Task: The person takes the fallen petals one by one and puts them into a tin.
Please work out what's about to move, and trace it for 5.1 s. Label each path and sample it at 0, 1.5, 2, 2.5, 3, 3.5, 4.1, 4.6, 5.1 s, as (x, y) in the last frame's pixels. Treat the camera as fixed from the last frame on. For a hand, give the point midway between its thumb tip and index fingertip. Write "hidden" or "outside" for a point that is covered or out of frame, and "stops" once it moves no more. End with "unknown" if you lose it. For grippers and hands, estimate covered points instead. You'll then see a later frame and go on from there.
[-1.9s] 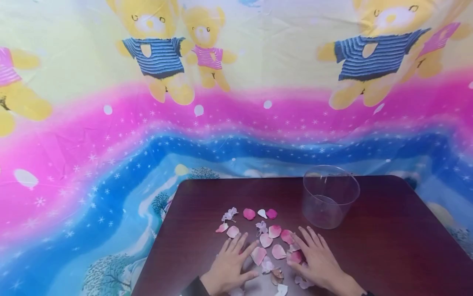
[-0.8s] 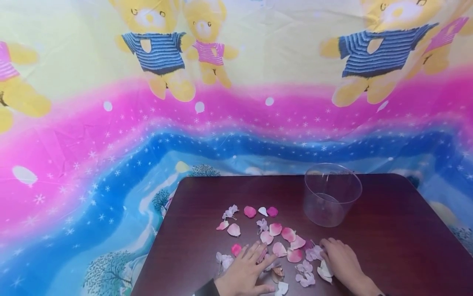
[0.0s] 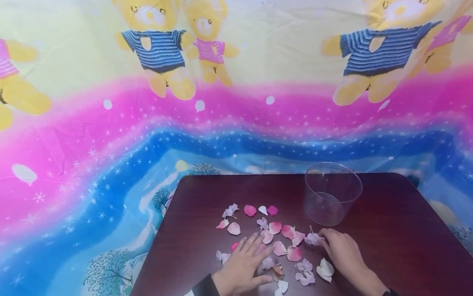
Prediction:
pale lilac blossom: (313, 239) (306, 218) (334, 196) (342, 179) (327, 207) stops
left hand: (273, 262) (294, 243) (311, 244) unknown
right hand: (320, 241) (316, 221) (344, 199) (351, 182) (340, 186) (323, 192) (294, 224) (285, 235) (288, 233)

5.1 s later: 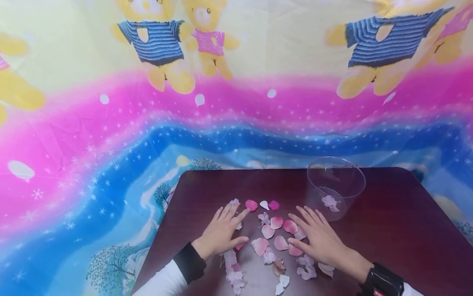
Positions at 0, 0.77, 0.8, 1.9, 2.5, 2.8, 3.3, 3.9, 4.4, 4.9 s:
small pink and white petal: (224, 219) (224, 218) (224, 218) (227, 217) (247, 215) (259, 215) (261, 215) (270, 218) (276, 213) (310, 192)
left hand: (248, 225) (222, 224) (221, 224) (226, 218) (252, 216) (259, 220) (262, 221) (260, 222) (266, 221) (298, 232)
right hand: (289, 229) (258, 229) (256, 229) (247, 230) (256, 213) (261, 219) (263, 221) (272, 221) (280, 214) (315, 193)

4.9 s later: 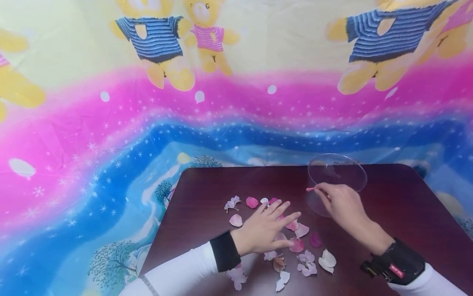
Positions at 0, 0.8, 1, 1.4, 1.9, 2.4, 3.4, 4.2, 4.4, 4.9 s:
small pink and white petal: (310, 189) (338, 167) hidden hidden hidden (335, 190) stops
pale pink petal: (302, 230) (302, 230) (302, 230) (302, 230) (302, 230) (302, 230) (302, 230) (301, 227) (302, 228) (302, 217)
right hand: (316, 190) (344, 170) (337, 174) (328, 177) (299, 197) (289, 215) (301, 225) (304, 226) (304, 225) (307, 214)

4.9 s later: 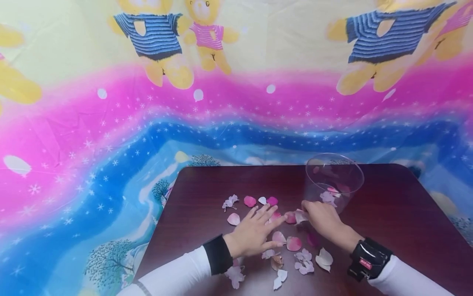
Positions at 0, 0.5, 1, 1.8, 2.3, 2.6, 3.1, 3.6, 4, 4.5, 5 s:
pale pink petal: (301, 216) (303, 212) (313, 206) (327, 186) (317, 196) (312, 202) stops
left hand: (285, 231) (287, 229) (299, 233) unknown
right hand: (305, 214) (307, 210) (317, 205) (333, 184) (341, 176) (330, 178) (307, 187) (286, 208) (281, 212) (266, 222) (247, 234)

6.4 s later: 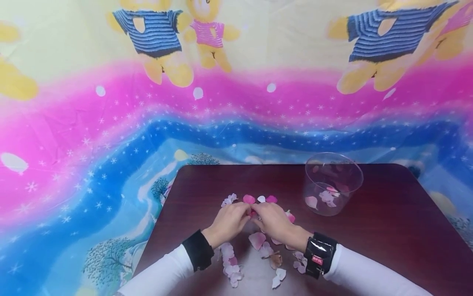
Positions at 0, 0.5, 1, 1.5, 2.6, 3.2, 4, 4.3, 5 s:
bright pink petal: (253, 214) (254, 212) (258, 214) (270, 208) (324, 166) (324, 206) stops
left hand: (252, 217) (254, 216) (256, 216) (261, 220) (287, 229) (288, 231) (272, 219) (261, 216) (264, 222)
right hand: (250, 215) (255, 216) (259, 218) (272, 212) (326, 169) (331, 179) (296, 204) (287, 218) (287, 223)

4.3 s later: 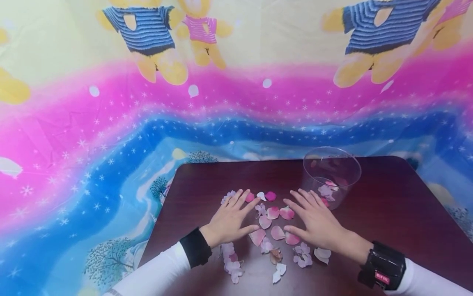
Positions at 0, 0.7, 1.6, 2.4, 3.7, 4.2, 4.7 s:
dark purple petal: (311, 232) (311, 232) (311, 232) (310, 228) (333, 180) hidden hidden
left hand: (260, 213) (262, 219) (291, 244) (295, 245) (309, 229) unknown
right hand: (285, 214) (286, 220) (310, 231) (314, 230) (335, 183) (335, 175) (318, 187)

